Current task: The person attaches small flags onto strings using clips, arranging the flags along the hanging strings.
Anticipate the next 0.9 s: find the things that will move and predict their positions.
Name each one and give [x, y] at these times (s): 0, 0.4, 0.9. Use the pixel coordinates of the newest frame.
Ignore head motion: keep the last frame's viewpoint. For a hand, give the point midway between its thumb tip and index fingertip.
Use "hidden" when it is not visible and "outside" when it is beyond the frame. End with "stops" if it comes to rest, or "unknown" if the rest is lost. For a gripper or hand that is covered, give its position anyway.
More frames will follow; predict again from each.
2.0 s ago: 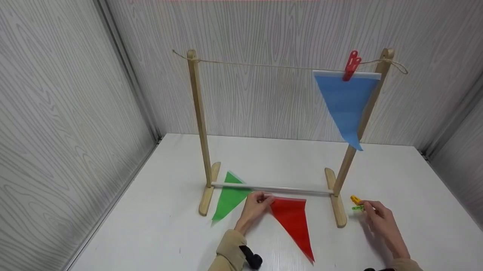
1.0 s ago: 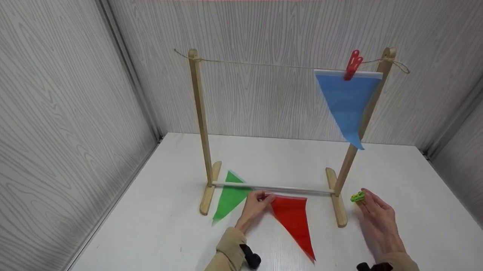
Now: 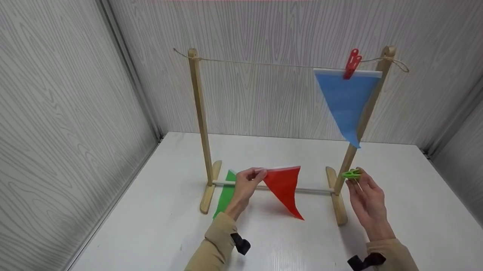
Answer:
red triangular flag: [284, 185] [280, 172] [277, 157]
green clothespin: [351, 175] [348, 164] [343, 145]
left hand: [264, 167] [261, 158] [257, 143]
right hand: [356, 169] [353, 159] [349, 137]

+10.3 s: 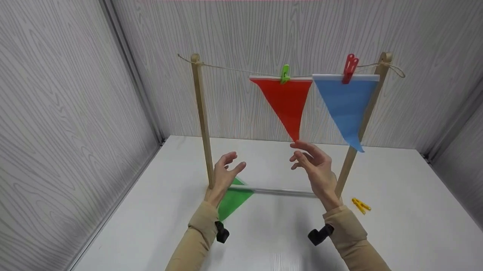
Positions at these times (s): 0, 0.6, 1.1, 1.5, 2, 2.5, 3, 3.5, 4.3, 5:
green triangular flag: [234, 198] [234, 198] [234, 198] [234, 198] [240, 198] [243, 201] [246, 208] [258, 215] [269, 219] [271, 221]
left hand: [238, 154] [237, 170] [237, 184] [236, 189] [235, 193] [234, 195] [239, 198] [252, 203] [262, 208] [265, 209]
right hand: [292, 145] [288, 163] [282, 178] [281, 184] [281, 187] [281, 190] [281, 193] [280, 194] [279, 195] [279, 200]

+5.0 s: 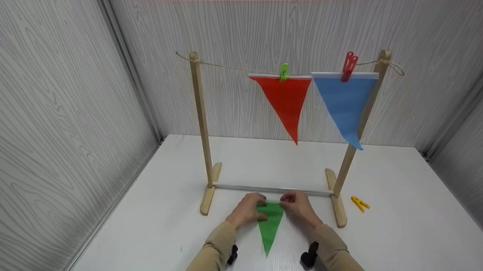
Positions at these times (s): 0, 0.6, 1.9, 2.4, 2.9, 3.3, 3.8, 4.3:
green triangular flag: [270, 220] [271, 220] [273, 213] [278, 213] [278, 210] [275, 208] [272, 207] [273, 211]
left hand: [264, 208] [264, 208] [262, 196] [257, 185] [254, 182] [252, 181] [252, 186] [252, 190]
right hand: [278, 199] [277, 199] [280, 188] [284, 186] [285, 185] [286, 185] [293, 186] [331, 189]

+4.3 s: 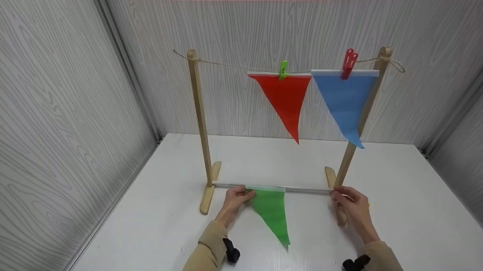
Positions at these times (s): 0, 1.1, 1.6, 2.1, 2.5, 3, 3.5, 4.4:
green triangular flag: [272, 210] [272, 210] [272, 211] [272, 210] [272, 210] [272, 211] [272, 210] [272, 200]
yellow clothespin: [359, 201] [359, 201] [360, 201] [360, 201] [359, 198] [357, 193] [355, 191] [352, 183]
right hand: [331, 187] [359, 198] [359, 199] [359, 200] [358, 197] [359, 189] [361, 184] [358, 175]

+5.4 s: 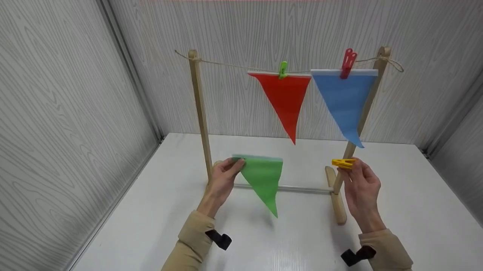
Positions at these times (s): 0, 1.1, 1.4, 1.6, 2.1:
green triangular flag: [264, 179] [256, 153] [254, 146] [252, 141] [243, 125]
yellow clothespin: [343, 163] [315, 137] [308, 128] [304, 121] [292, 99]
left hand: [243, 158] [228, 132] [224, 124] [221, 119] [211, 103]
right hand: [349, 158] [322, 129] [314, 120] [309, 114] [298, 90]

